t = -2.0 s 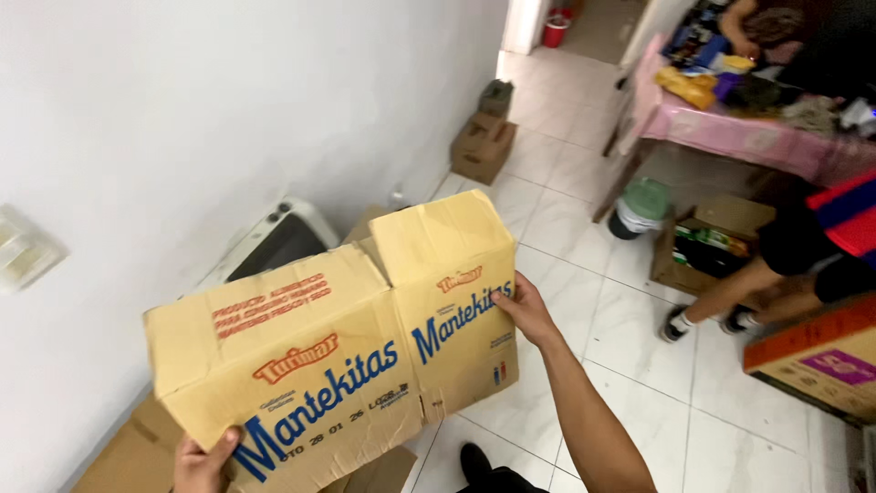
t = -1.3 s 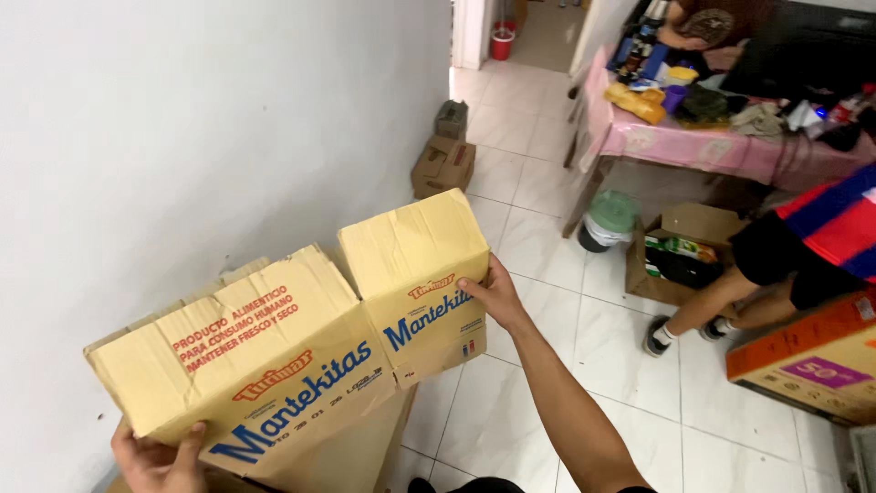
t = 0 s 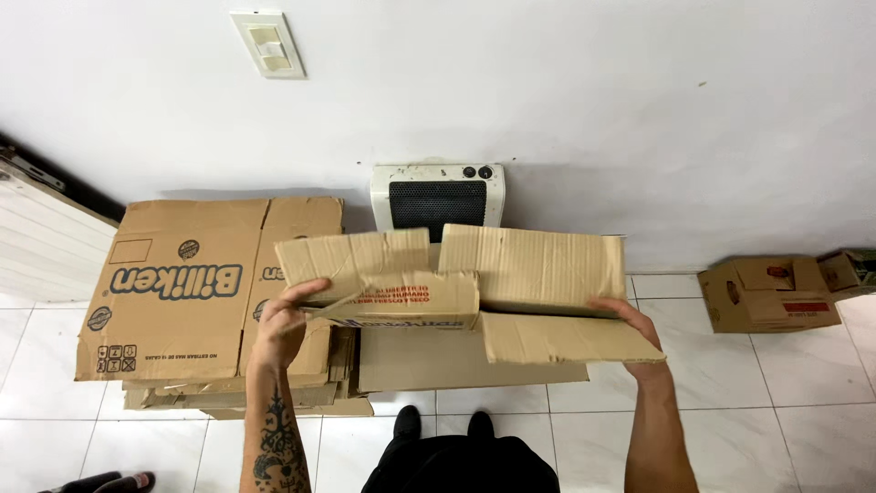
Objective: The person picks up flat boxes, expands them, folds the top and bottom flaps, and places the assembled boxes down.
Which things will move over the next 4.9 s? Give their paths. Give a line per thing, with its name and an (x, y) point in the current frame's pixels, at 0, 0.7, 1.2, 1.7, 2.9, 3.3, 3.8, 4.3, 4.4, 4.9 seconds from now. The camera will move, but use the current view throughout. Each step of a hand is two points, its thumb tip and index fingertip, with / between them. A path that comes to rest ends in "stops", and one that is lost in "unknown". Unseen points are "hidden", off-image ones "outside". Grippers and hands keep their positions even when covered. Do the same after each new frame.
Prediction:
yellow Mantekitas cardboard box: (463, 294) (448, 270) (423, 256) (420, 276) (429, 288) (434, 286) (424, 286) (415, 292) stops
left hand: (305, 319)/(320, 291) (295, 280)/(327, 235) (336, 337)/(328, 283) (318, 315)/(298, 286) (336, 333)/(307, 326) (389, 353)/(399, 323) (364, 295)/(358, 268) (351, 256)/(346, 227) (356, 259)/(349, 232) (344, 256)/(335, 244)
right hand: (607, 327)/(598, 310) (562, 330)/(560, 313) (544, 340)/(553, 279) (506, 350)/(529, 338) (470, 288)/(504, 248) (480, 257)/(516, 240) (484, 241)/(491, 227) (445, 249)/(487, 212) (436, 252)/(488, 208) (416, 259)/(458, 192)

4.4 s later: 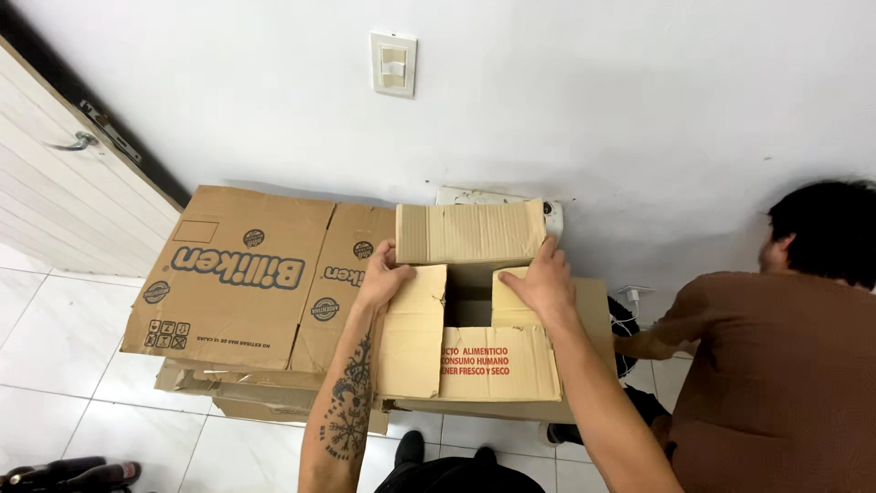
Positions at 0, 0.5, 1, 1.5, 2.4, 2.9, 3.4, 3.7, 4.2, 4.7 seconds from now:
yellow Mantekitas cardboard box: (469, 312) (465, 308) (478, 327) (484, 320) (480, 321) (475, 327) (470, 319) (469, 320) (469, 323) (508, 296)
left hand: (416, 269)/(411, 242) (402, 264)/(395, 251) (407, 278)/(418, 267) (439, 272)/(419, 269) (422, 261)/(420, 271) (426, 268)/(425, 271) (421, 298)/(433, 290) (427, 314)/(449, 308) (427, 299)/(395, 283) (385, 310)/(402, 316)
right hand: (496, 274)/(549, 239) (473, 277)/(523, 220) (512, 264)/(536, 245) (520, 266)/(552, 256) (513, 383)/(512, 363) (477, 307)/(519, 285) (534, 295)/(541, 295) (518, 293)/(535, 294) (507, 306)/(539, 304) (646, 312)/(600, 299)

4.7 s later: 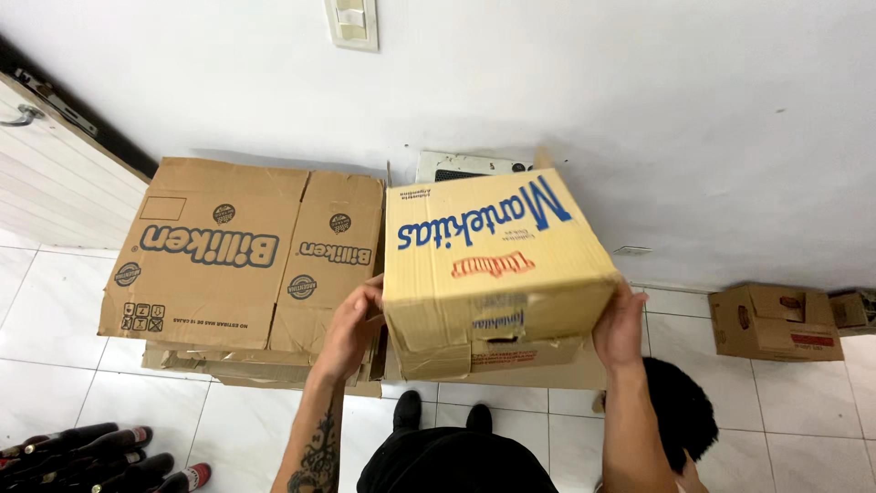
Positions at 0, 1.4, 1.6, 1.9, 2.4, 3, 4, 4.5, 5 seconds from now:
yellow Mantekitas cardboard box: (493, 274) (487, 296) (489, 294) (483, 284) (475, 278) (476, 280) (481, 296) stops
left hand: (364, 293)/(383, 297) (420, 299)/(417, 291) (418, 294)/(417, 283) (407, 269)/(420, 234) (408, 205)/(442, 179) (456, 235)/(452, 223) (490, 266)/(486, 248) (507, 271)/(494, 223) (439, 291)/(407, 261)
right hand: (637, 287)/(590, 273) (507, 337)/(531, 298) (509, 337)/(532, 298) (522, 344)/(538, 327) (520, 384)/(539, 388) (487, 274)/(531, 252) (558, 287)/(549, 296) (536, 279)/(542, 272) (534, 279)/(548, 283)

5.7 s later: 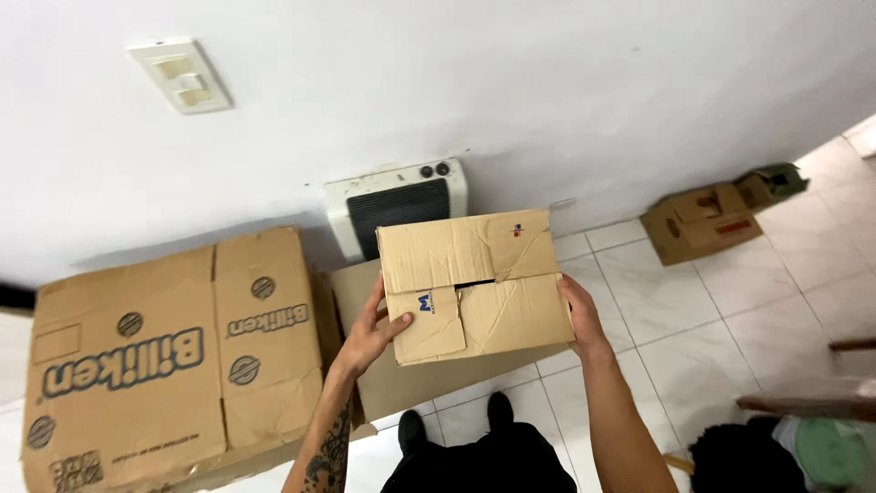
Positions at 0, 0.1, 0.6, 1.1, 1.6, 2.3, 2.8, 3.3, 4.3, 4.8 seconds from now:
yellow Mantekitas cardboard box: (474, 285) (513, 282) (776, 269) (725, 241) (599, 260) (541, 257) (540, 256) (540, 256) (540, 256) hidden
left hand: (424, 312)/(389, 270) (463, 302)/(427, 255) (716, 278)/(671, 230) (670, 264)/(637, 240) (574, 299)/(545, 292) (521, 291)/(504, 280) (524, 288)/(502, 284) (628, 330)/(600, 319) (487, 468)/(459, 466) (334, 478)/(317, 475)
right hand: (556, 276)/(546, 269) (596, 283)/(585, 272) (825, 296)/(810, 297) (741, 257)/(748, 260) (625, 256)/(628, 250) (564, 262)/(565, 253) (574, 270)/(576, 262) (655, 320)/(647, 315) (513, 372)/(500, 366) (341, 346)/(337, 341)

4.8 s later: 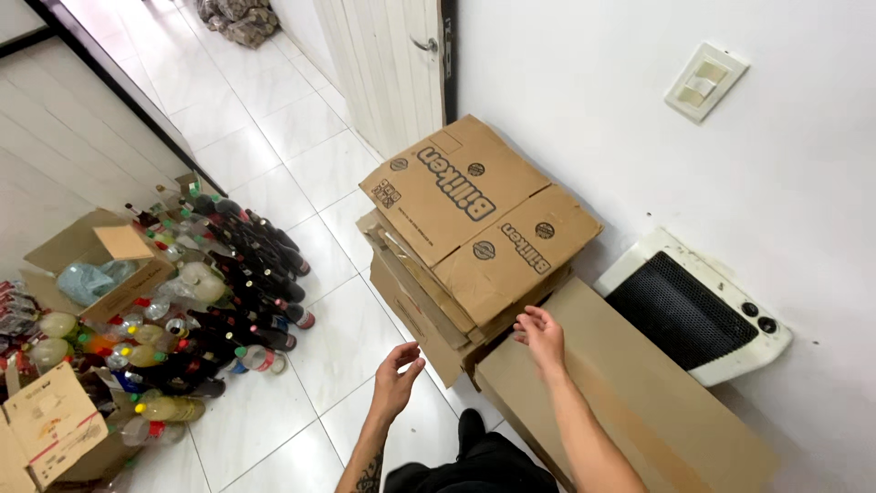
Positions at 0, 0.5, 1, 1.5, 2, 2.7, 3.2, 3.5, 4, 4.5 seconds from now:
brown Billiken cardboard box: (479, 216) (478, 234) (498, 265) (508, 282) (667, 371) (638, 415) (662, 416) (656, 403) (655, 411) (655, 418)
left hand: (423, 361)/(418, 347) (414, 228)/(415, 223) (417, 144)/(412, 141) (444, 153)/(447, 156) (576, 269)/(574, 262) (592, 356)/(594, 309) (574, 381)/(578, 353) (635, 330)/(643, 312) (638, 326)/(686, 323) (676, 326)/(696, 328)
right hand: (521, 317)/(521, 312) (520, 265)/(552, 281) (561, 299)/(574, 302) (590, 369)/(609, 366) outside outside outside outside outside outside

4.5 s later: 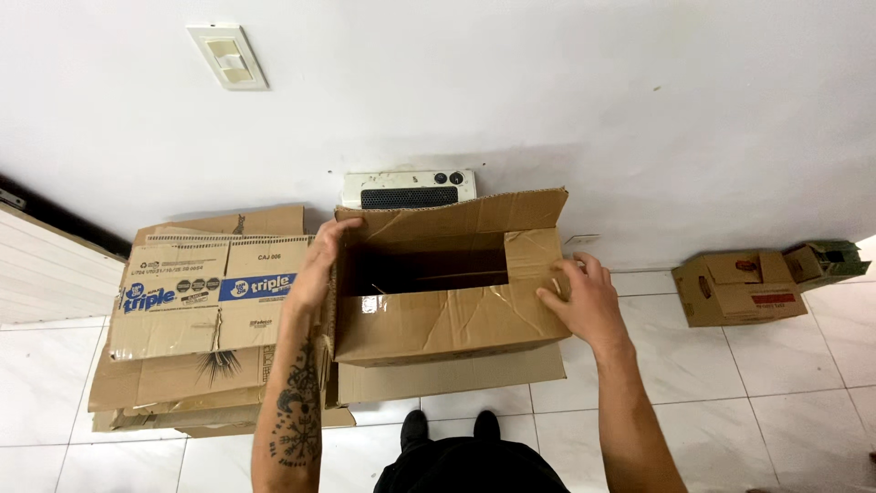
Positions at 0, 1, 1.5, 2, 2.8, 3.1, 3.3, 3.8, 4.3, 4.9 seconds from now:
left hand: (335, 238)/(361, 223) (398, 270)/(396, 257) (405, 295)/(397, 275) (415, 294)/(432, 274) (416, 301)/(438, 275) (402, 293)/(395, 259) (379, 291)/(379, 258) (357, 292)/(355, 249) (330, 269)/(362, 279) (317, 290)/(334, 273)
right hand: (540, 289)/(554, 265) (544, 239)/(551, 255) (554, 243)/(566, 240) (547, 256)/(567, 233) (501, 253)/(533, 231) (505, 283)/(527, 252) (521, 286)/(532, 273) (535, 279)/(557, 244) (562, 252)/(545, 265) (526, 326)/(544, 276)

